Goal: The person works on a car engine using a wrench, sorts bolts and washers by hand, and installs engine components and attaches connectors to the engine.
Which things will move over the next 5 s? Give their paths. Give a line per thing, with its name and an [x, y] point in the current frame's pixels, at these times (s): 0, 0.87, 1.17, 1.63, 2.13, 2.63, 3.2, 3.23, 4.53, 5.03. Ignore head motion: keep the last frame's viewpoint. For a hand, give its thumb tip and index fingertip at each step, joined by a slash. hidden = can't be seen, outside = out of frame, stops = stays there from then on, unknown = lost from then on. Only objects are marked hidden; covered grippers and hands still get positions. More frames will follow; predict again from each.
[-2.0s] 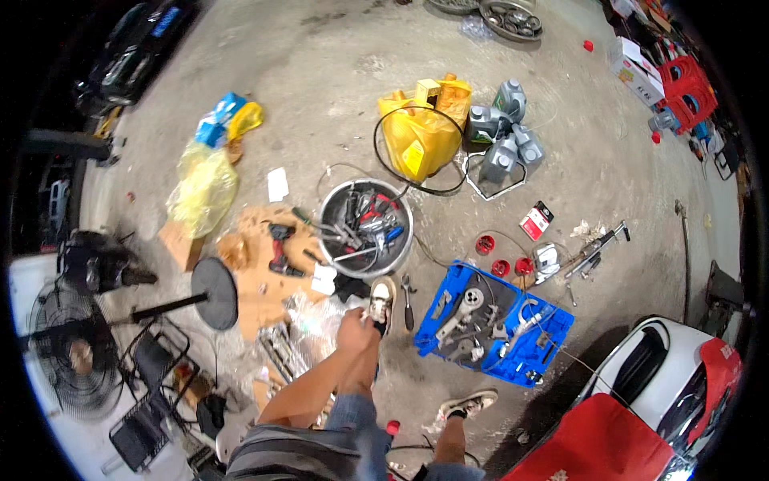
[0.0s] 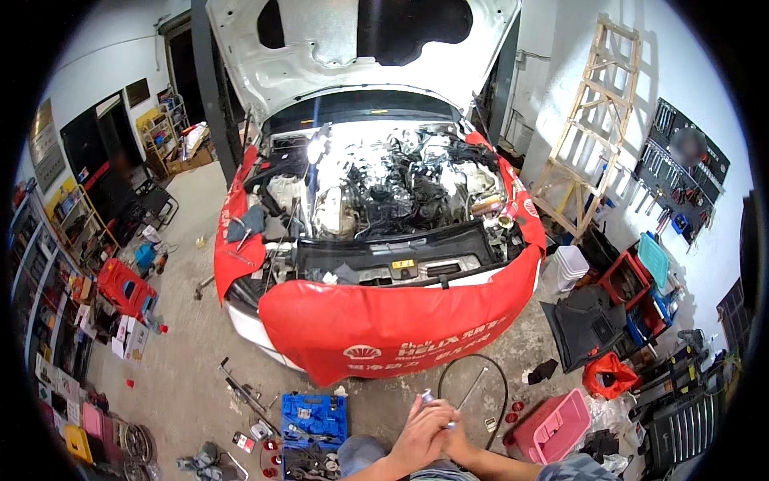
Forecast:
silver combination wrench: [439, 411] [458, 188] [423, 167] [391, 151] [386, 141] stops
left hand: [449, 432]/[451, 420] [423, 238]/[423, 233] [448, 236]/[444, 242] [442, 246]/[445, 248] [444, 250]/[449, 252] [446, 252]/[451, 255] [404, 180]/[403, 180] [400, 169]/[400, 169] [380, 146]/[379, 153] [378, 149]/[378, 154]
right hand: [419, 431]/[419, 411] [463, 175]/[458, 188] [433, 124]/[428, 133] [403, 135]/[397, 140] [386, 129]/[385, 137] [384, 128]/[383, 132] [377, 132]/[378, 138] [377, 133]/[378, 140] [421, 129]/[410, 131] [401, 110]/[393, 112]

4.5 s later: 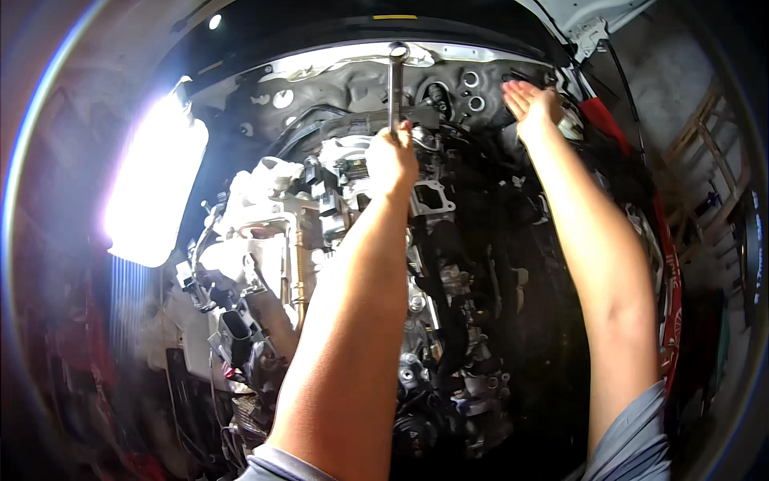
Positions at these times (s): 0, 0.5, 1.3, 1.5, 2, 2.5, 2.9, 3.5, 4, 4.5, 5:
silver combination wrench: [395, 102] [414, 108] [412, 113] [422, 110] [443, 109] [428, 110] [429, 108] [408, 102] [482, 87] hidden hidden
left hand: [405, 123]/[401, 140] [400, 131]/[398, 142] [405, 175]/[362, 144] [409, 176]/[382, 146] [421, 154]/[404, 151] [416, 146]/[405, 154] [412, 147]/[402, 151] [414, 141]/[406, 148] [377, 130]/[380, 135] outside outside
right hand: [532, 83]/[499, 80] [476, 14]/[449, 17] [453, 40]/[449, 64] [454, 34]/[452, 60] [479, 62]/[449, 75] [477, 83]/[454, 82] [489, 72]/[459, 70] [445, 37]/[424, 55] outside/[497, 28] unknown

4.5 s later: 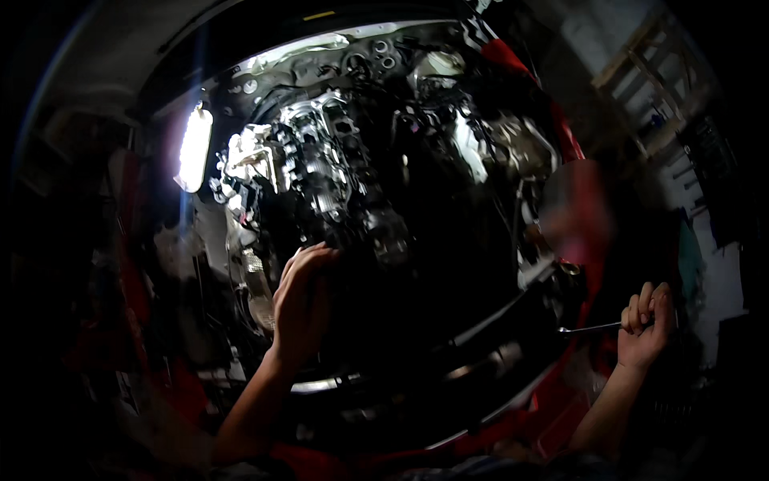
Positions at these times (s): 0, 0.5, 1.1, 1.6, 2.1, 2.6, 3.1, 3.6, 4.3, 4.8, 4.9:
silver combination wrench: [607, 326] outside outside [516, 327] [445, 192] [444, 196] [454, 217] [415, 149] [373, 88] [321, 57] [321, 59]
left hand: [324, 272]/[331, 251] [306, 411]/[284, 396] [310, 408]/[284, 395] [307, 428]/[280, 414] [310, 436]/[286, 422] [273, 409]/[263, 398] [278, 247]/[246, 236] [277, 250]/[252, 239] [269, 258]/[243, 251] [278, 150]/[273, 153] [319, 129]/[325, 135]
right hand: [661, 292]/[649, 308] outside outside/[557, 480] [417, 250]/[422, 199] [395, 253]/[405, 227] [403, 250]/[403, 243] [405, 255]/[410, 253] [376, 91]/[390, 91] [345, 115]/[346, 117] [325, 38]/[334, 51] [332, 36]/[338, 50]

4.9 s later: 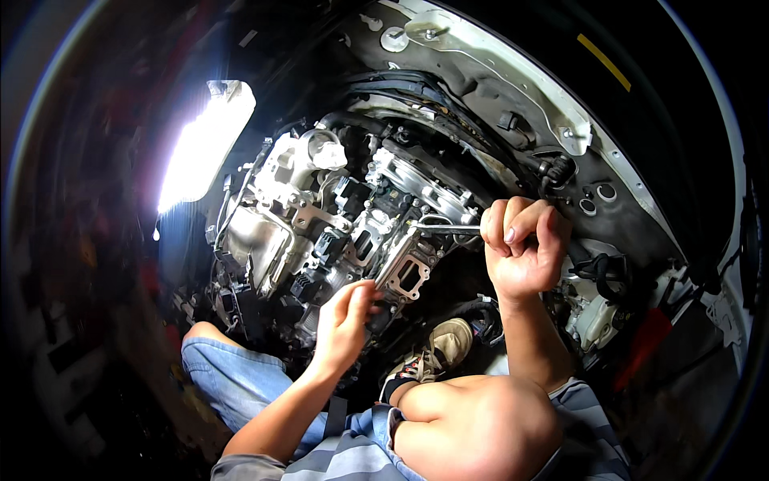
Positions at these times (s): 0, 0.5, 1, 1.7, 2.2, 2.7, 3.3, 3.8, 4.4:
silver combination wrench: [471, 228] [449, 257] [415, 234] [405, 224] [380, 215] [382, 259] [384, 318] [164, 373] [195, 363]
left hand: [364, 287]/[373, 282] [430, 240]/[455, 247] [401, 265]/[392, 250] [401, 268]/[398, 256] [400, 267]/[398, 259] [398, 265]/[395, 253] [370, 349]/[355, 333] [170, 384]/[170, 385] [202, 373]/[204, 373]
right hand: [550, 213]/[519, 246] [499, 292]/[476, 297] [453, 250]/[451, 269] [434, 228]/[445, 260] [399, 193]/[415, 237] [434, 203]/[443, 238] [532, 243]/[439, 287] [312, 313]/[326, 315] [202, 373]/[186, 358]

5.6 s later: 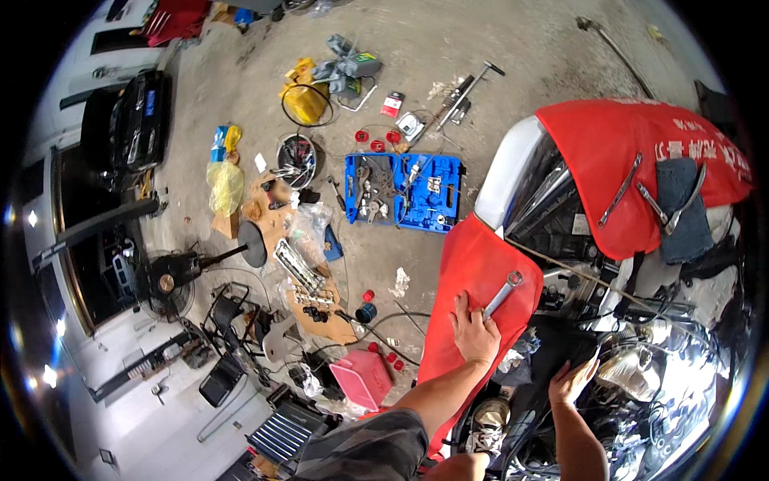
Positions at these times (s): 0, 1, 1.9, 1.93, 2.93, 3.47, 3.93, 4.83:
silver combination wrench: [497, 299] [363, 199] hidden hidden hidden hidden hidden hidden
left hand: [485, 312]/[480, 307] [363, 206]/[363, 207] [396, 259]/[404, 246] [406, 266]/[415, 257] [546, 390]/[551, 374] [552, 387]/[557, 366] [586, 367]/[593, 351] [410, 418]/[413, 418]
right hand: [569, 361]/[595, 348] [508, 321]/[527, 312] [412, 442]/[420, 451] [415, 444]/[423, 453] [505, 438]/[516, 444] [508, 441]/[521, 449] [401, 423]/[405, 429] [357, 339]/[358, 336]

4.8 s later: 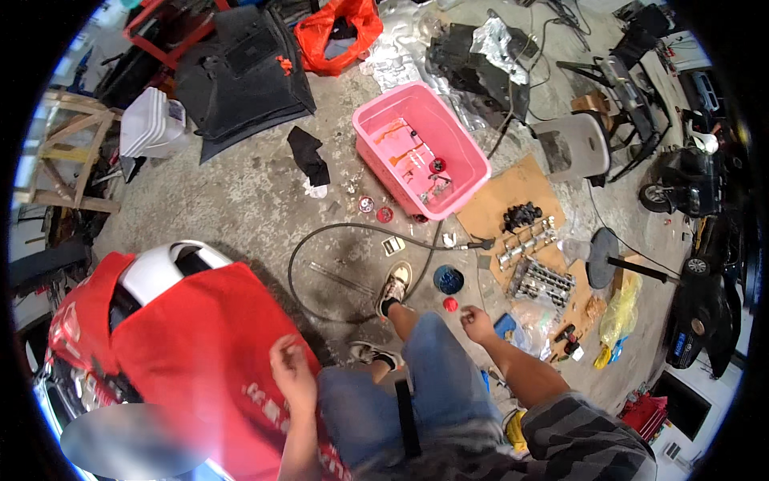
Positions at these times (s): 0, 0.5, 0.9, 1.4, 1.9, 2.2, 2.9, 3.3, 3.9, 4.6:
small red plastic cup: [384, 215] [384, 215] [389, 212] [384, 220] [382, 219] [381, 221] [377, 241] [368, 244] [389, 224] [402, 219]
bunch of small metal bolts: [384, 214] [384, 214] [389, 211] [382, 220] [385, 216] [383, 218] [373, 236] [368, 245] [373, 233] [378, 219]
left hand: [295, 347]/[289, 339] [369, 217]/[371, 212] [365, 225]/[368, 222] [372, 204]/[384, 210] [381, 201]/[392, 206] [382, 205]/[390, 209] [376, 225]/[384, 229] [367, 227]/[375, 234] [376, 207]/[390, 213] [373, 206]/[384, 206]
right hand: [463, 318]/[463, 311] [389, 226]/[400, 203] [390, 223]/[398, 206] [385, 233]/[390, 213] [389, 222]/[391, 216] [390, 220]/[391, 215] [384, 244]/[383, 237] [389, 244]/[387, 241] [401, 216]/[386, 218] [415, 209]/[400, 213]

